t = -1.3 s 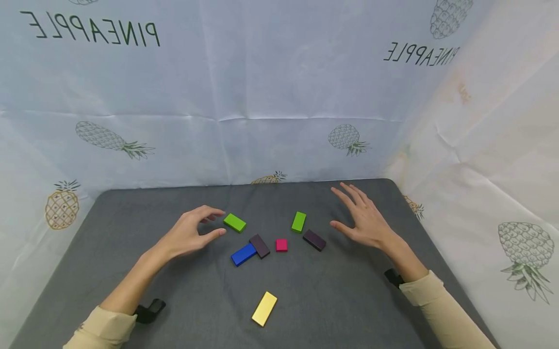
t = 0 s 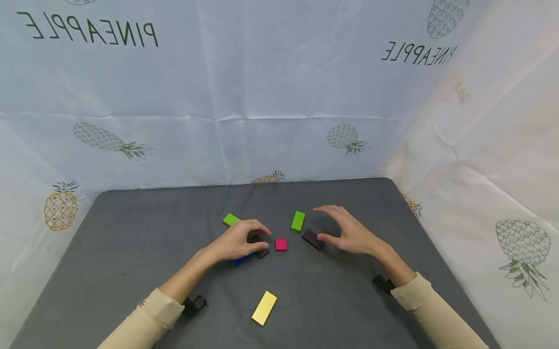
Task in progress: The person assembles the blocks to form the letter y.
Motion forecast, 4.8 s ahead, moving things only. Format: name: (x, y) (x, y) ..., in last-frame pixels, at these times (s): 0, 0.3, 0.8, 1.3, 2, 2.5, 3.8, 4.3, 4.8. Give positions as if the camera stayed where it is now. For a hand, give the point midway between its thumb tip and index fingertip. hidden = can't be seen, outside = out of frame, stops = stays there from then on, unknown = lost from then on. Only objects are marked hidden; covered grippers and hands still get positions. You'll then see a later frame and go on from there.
small pink square block: (280, 244) (280, 244) (281, 244) (283, 246) (289, 256) stops
left hand: (267, 244) (274, 245) (278, 248) (281, 249) (287, 258) stops
right hand: (316, 226) (316, 226) (314, 228) (314, 228) (312, 227) (311, 225) (312, 236) stops

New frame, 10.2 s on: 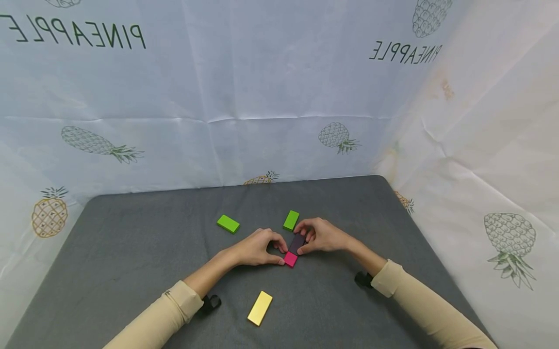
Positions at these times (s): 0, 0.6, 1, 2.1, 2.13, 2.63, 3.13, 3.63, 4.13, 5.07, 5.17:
lime green rectangular block: (292, 220) (292, 220) (292, 220) (291, 219) (291, 219) (291, 220) (294, 219) (302, 221) stops
right hand: (297, 245) (296, 245) (298, 236) (291, 221) (291, 221) (291, 222) (294, 222) (303, 224) stops

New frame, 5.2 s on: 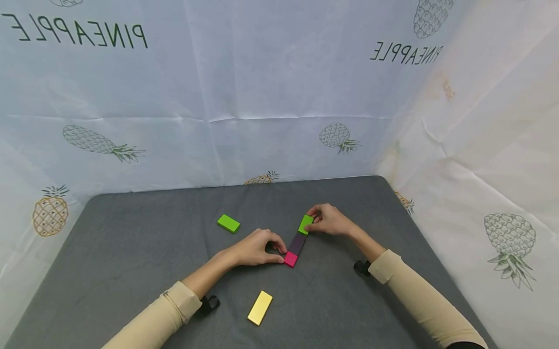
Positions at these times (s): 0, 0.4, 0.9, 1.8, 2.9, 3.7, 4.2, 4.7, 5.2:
right hand: (306, 224) (306, 225) (306, 227) (306, 227) (292, 247) (291, 261) stops

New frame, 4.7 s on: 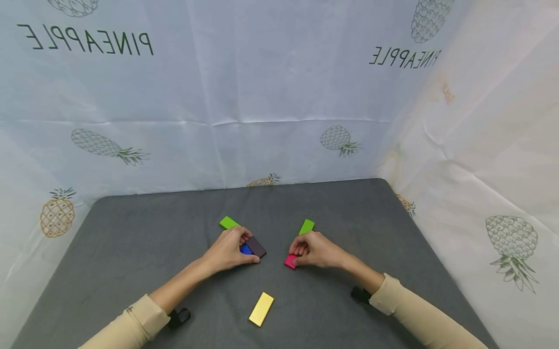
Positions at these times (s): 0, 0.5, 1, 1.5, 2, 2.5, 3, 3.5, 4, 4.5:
dark purple rectangular block: (256, 247) (260, 246) (269, 248) (273, 249) (274, 250) stops
left hand: (254, 251) (258, 250) (268, 251) (273, 252) (270, 247) (270, 250) (270, 252) stops

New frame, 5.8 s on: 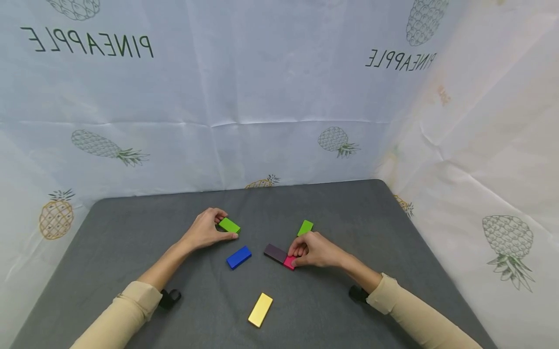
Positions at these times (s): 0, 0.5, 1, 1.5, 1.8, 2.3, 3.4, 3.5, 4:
lime green rectangular block: (230, 226) (232, 227) (245, 230) (252, 235) (254, 237) (255, 238) (257, 241) stops
left hand: (229, 228) (231, 229) (244, 232) (252, 237) (255, 240) stops

